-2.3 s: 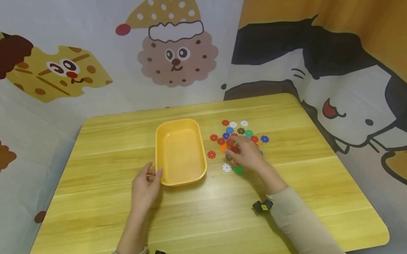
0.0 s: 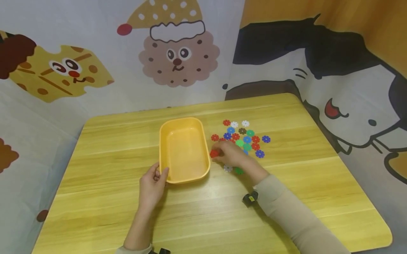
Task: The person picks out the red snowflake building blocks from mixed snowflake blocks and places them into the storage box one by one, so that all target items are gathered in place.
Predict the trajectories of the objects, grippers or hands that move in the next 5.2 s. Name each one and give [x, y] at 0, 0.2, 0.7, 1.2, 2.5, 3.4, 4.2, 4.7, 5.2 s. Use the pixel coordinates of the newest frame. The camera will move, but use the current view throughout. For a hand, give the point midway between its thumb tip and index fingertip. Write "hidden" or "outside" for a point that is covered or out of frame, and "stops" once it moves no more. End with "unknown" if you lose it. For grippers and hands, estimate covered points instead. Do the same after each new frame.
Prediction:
red snowflake block: [215, 153] [215, 153] [216, 134] [204, 134] [177, 139] [176, 143] stops
right hand: [212, 157] [213, 158] [214, 134] [202, 135] [176, 141] [184, 129] [206, 125] [213, 132] [217, 140]

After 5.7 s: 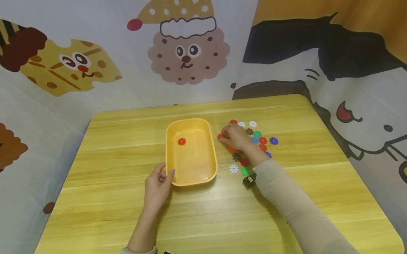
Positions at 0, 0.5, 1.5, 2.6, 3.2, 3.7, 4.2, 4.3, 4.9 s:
red snowflake block: [221, 137] [221, 136] [219, 131] [198, 133] [187, 143] [182, 146] stops
right hand: [223, 139] [222, 138] [218, 134] [195, 135] [185, 147] [181, 150] [186, 136] [189, 134] [211, 129]

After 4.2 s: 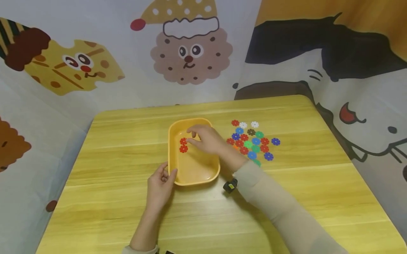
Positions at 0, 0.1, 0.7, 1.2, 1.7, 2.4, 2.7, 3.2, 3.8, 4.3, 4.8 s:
red snowflake block: [230, 142] [230, 142] hidden hidden [230, 141] [230, 141] [230, 141] [230, 140] [226, 134] [216, 135] [198, 143]
right hand: [188, 136] [191, 134] [212, 129] [225, 137] [230, 143] [230, 143] [230, 143] [228, 143] [225, 136] [214, 137] [196, 146]

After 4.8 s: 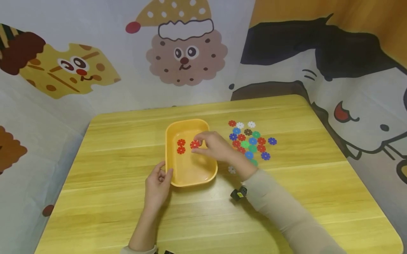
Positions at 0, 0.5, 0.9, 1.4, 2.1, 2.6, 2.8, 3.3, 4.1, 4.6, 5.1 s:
red snowflake block: [195, 144] [187, 147] [183, 152] [181, 157] stops
right hand: [193, 147] [186, 150] [182, 156] [181, 160] [194, 138] [210, 136] [215, 138] [221, 144] [228, 145] [235, 150] [241, 153]

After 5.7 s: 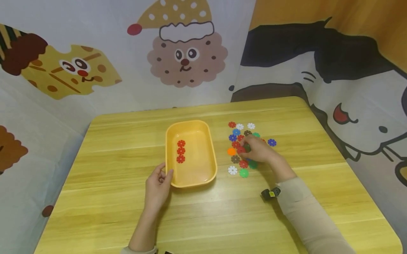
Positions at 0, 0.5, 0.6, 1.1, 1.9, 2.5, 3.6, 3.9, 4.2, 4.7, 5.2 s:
red snowflake block: [240, 150] [241, 150] [240, 150] [231, 143] [211, 146] [199, 150] [182, 163] [181, 166] stops
right hand: [242, 152] [240, 152] [240, 152] [229, 146] [209, 148] [198, 153] [181, 166] [180, 169] [180, 163] [191, 151] [205, 148]

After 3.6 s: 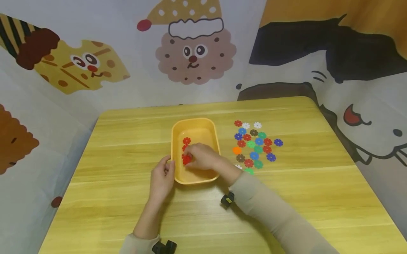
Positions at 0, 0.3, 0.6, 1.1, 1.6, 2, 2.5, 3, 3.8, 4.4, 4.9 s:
right hand: [186, 163] [185, 166] [186, 160] [196, 148] [210, 146] [221, 147] [231, 150] [242, 156] [248, 162] stops

